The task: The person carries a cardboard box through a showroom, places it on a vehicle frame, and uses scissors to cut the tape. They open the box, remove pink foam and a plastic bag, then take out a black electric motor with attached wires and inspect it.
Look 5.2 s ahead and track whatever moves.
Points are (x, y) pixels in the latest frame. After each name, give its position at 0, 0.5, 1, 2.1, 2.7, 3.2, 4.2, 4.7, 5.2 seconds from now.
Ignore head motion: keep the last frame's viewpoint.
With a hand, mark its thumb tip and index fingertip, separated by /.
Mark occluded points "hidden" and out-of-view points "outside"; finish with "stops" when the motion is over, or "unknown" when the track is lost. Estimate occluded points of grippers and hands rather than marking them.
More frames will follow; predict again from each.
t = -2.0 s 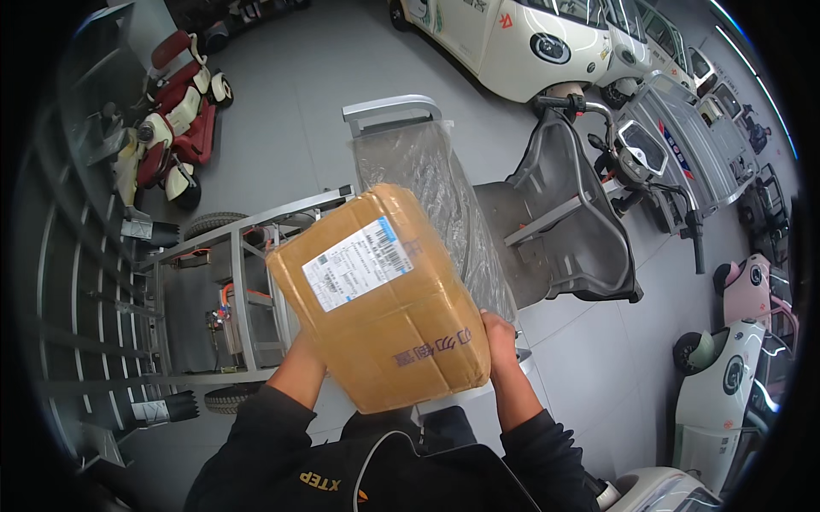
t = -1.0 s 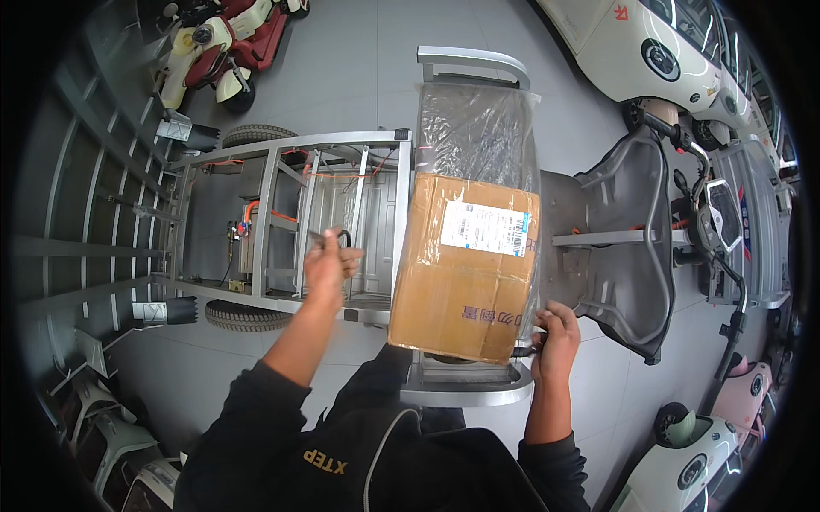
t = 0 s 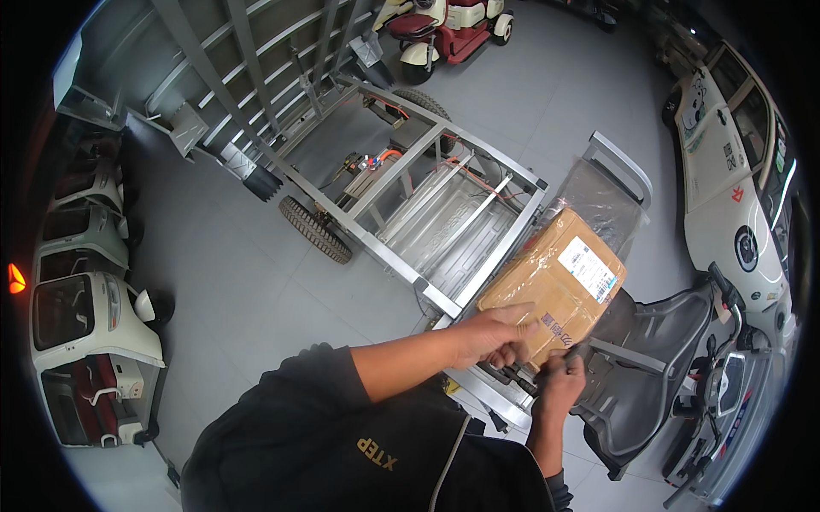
large black scissors: (553, 364) (551, 349) (549, 405) (499, 409) (569, 382) (518, 336) (488, 304) (466, 321) (492, 326)
small slim metal tool: hidden hidden hidden (445, 316) (446, 304) (450, 297) (457, 285) (453, 290) (457, 301)
left hand: (532, 319)/(537, 320) (519, 333)/(532, 348) (510, 339)/(514, 294) (477, 304)/(477, 278) (502, 280)/(500, 268) (508, 283)/(509, 276) (494, 282)/(497, 289) (492, 289)/(497, 292) (496, 300)/(499, 304)
right hand: (554, 351)/(556, 353) (517, 351)/(527, 342) (534, 407)/(525, 421) (489, 418)/(485, 428) (558, 383)/(555, 399) (509, 336)/(492, 353) (497, 281)/(477, 306) (467, 306)/(452, 327) (476, 322)/(484, 347)

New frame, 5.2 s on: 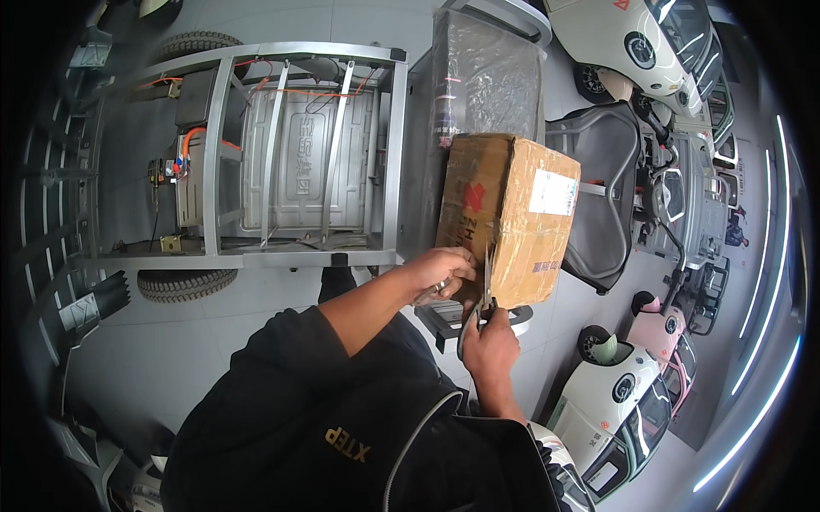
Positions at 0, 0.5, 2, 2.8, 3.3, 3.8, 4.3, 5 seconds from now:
taped cardboard box: (509, 220) (521, 221) (530, 224) (534, 230) (532, 230) (529, 234) (520, 227) (519, 234)
large black scissors: (484, 297) (516, 299) (535, 298) (549, 299) (541, 324) (563, 278) (560, 306) (470, 373)
small slim metal tool: (430, 292) (465, 303) (479, 313) (494, 318) (496, 314) (490, 320) (463, 305) (428, 300)
left hand: (471, 268)/(474, 268) (506, 275)/(517, 276) (525, 281)/(536, 284) (542, 288)/(553, 290) (542, 290)/(555, 291) (535, 291)/(546, 300) (505, 281)/(516, 286) (490, 268)/(470, 273)
right hand: (471, 308)/(489, 319) (507, 305)/(515, 319) (527, 302)/(530, 313) (543, 310)/(552, 322) (535, 328)/(542, 340) (554, 286)/(564, 298) (552, 307)/(537, 318) (461, 377)/(465, 379)

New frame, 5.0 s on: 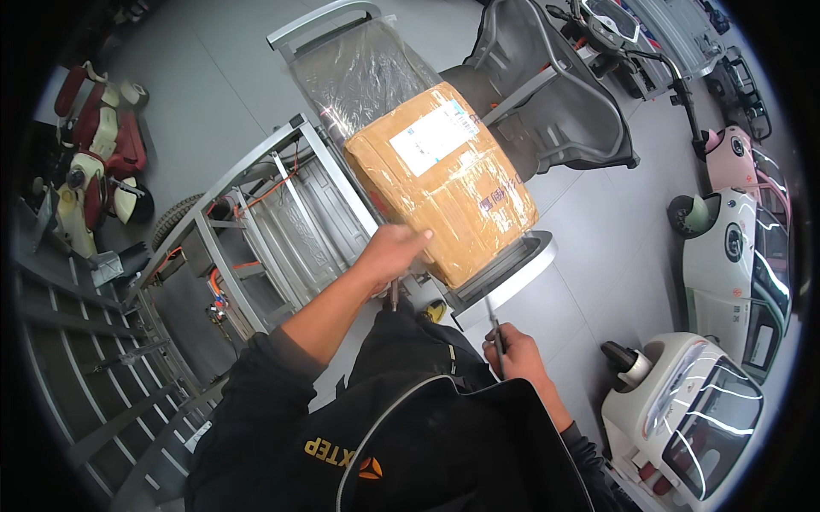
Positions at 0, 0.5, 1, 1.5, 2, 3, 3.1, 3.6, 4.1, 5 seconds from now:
taped cardboard box: (441, 184) (463, 183) (460, 183) (450, 191) (453, 198) (448, 214) (445, 212) stops
large black scissors: (497, 338) (477, 311) (463, 296) (477, 337) (471, 338) (468, 328) (468, 327) (407, 311) (406, 294) (414, 292)
small slim metal tool: (395, 294) (420, 278) (409, 275) (389, 294) (402, 293) (408, 298) (379, 276) (365, 285) (373, 281) (373, 282)
left hand: (430, 234)/(427, 248) (457, 219)/(450, 230) (449, 225)/(441, 227) (429, 238)/(418, 253) (440, 235)/(431, 245) (414, 236)/(410, 249) (389, 223)/(386, 236) (391, 225)/(386, 230) (395, 227)/(392, 234) (396, 228)/(394, 234)
right hand: (485, 346)/(496, 345) (476, 335)/(496, 329) (458, 312)/(481, 309) (474, 352)/(482, 354) (465, 357)/(451, 362) (458, 334)/(450, 345) (459, 336)/(447, 343) (396, 324)/(394, 323) (391, 298)/(390, 304) (400, 297)/(394, 308)

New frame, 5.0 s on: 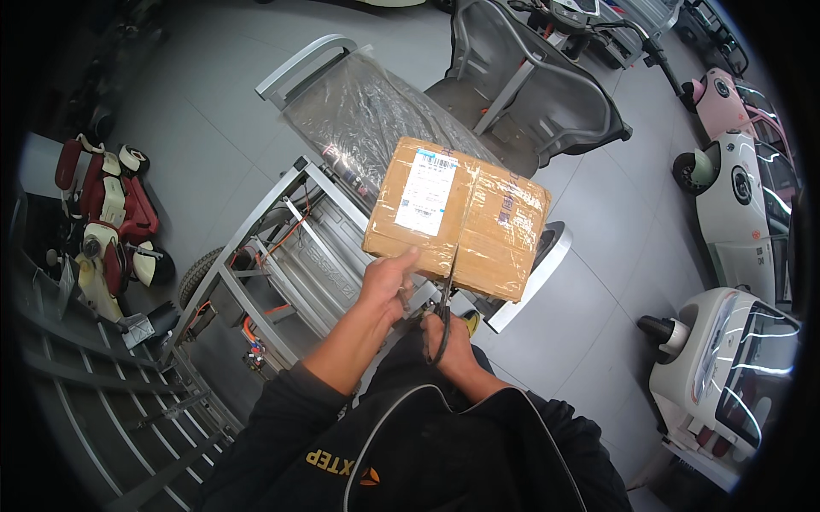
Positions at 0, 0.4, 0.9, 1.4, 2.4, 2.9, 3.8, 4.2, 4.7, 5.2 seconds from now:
large black scissors: (443, 305) (447, 297) (452, 283) (458, 271) (468, 247) (472, 236) (474, 220) (480, 207) (509, 199) (509, 180)
small slim metal tool: (402, 302) (398, 301) (400, 297) (406, 290) (398, 290) (396, 291) (387, 300) (390, 297) (421, 314) (450, 299)
left hand: (415, 247)/(414, 253) (414, 246)/(414, 251) (414, 246)/(415, 251) (420, 237)/(423, 243) (419, 239)/(426, 242) (419, 239)/(426, 243) (412, 246)/(419, 248) (413, 247)/(418, 246) (417, 260)/(424, 255) (417, 250)/(428, 243)
right hand: (431, 312)/(427, 324) (435, 305)/(429, 318) (440, 289)/(437, 306) (445, 280)/(436, 296) (459, 247)/(448, 263) (471, 218)/(450, 239) (466, 209)/(466, 233) (470, 197)/(472, 214) (502, 193)/(503, 212) (521, 188)/(529, 172)

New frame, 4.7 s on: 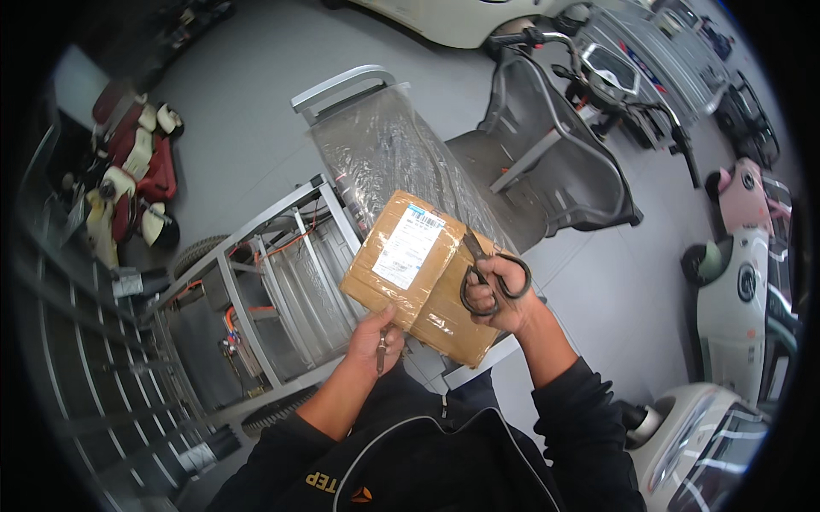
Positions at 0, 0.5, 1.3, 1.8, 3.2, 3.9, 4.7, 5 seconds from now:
large black scissors: (487, 270) (500, 249) (484, 244) (492, 222) (466, 228) (467, 228) (452, 221) (465, 227)
small slim metal tool: (381, 353) (410, 347) (418, 334) (420, 343) (455, 289) (460, 291) (455, 289) (464, 287)
left hand: (389, 304)/(398, 301) (391, 296)/(404, 291) (402, 287)/(416, 282) (397, 295)/(408, 288) (412, 254)/(434, 264) (410, 256)/(436, 259) (404, 254)/(431, 266) (411, 252)/(421, 258)
right hand: (482, 262)/(478, 280) (509, 259)/(521, 244) (499, 254)/(503, 244) (505, 229)/(507, 213) (488, 225)/(484, 217) (482, 238)/(488, 220) (463, 227)/(467, 206) (475, 236)/(482, 215)

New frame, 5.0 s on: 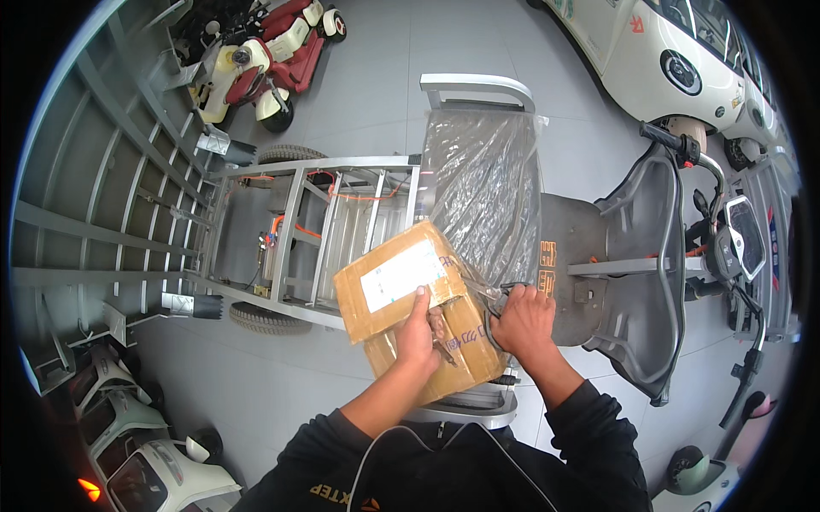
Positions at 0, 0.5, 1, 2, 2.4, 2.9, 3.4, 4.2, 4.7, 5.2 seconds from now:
taped cardboard box: (420, 312) (419, 311) (421, 316) (413, 309) (419, 327) (411, 328) (411, 323) (467, 333) stops
large black scissors: (492, 297) (479, 261) (477, 272) (513, 275) (530, 362) (544, 314) (552, 358) (525, 430) (525, 410) (528, 397)
small slim metal tool: (442, 349) (447, 355) (403, 331) (353, 355) (358, 361) (353, 382) (359, 378) hidden hidden hidden
left hand: (420, 287)/(429, 297) (427, 290)/(436, 305) (388, 253)/(395, 276) (401, 324)/(394, 303) (421, 360)/(412, 347) (422, 366)/(417, 357) (425, 355)/(423, 348) (476, 321)/(478, 321) (471, 322)/(468, 321) (476, 334)/(473, 333)
right hand: (495, 312)/(516, 298) (497, 273)/(504, 264) (483, 284)/(501, 266) (503, 283)/(521, 279) (517, 359)/(502, 369) (544, 336)/(559, 322) (540, 373)/(553, 379) (524, 448)/(505, 449) (522, 425)/(505, 431) (515, 400)/(513, 415)

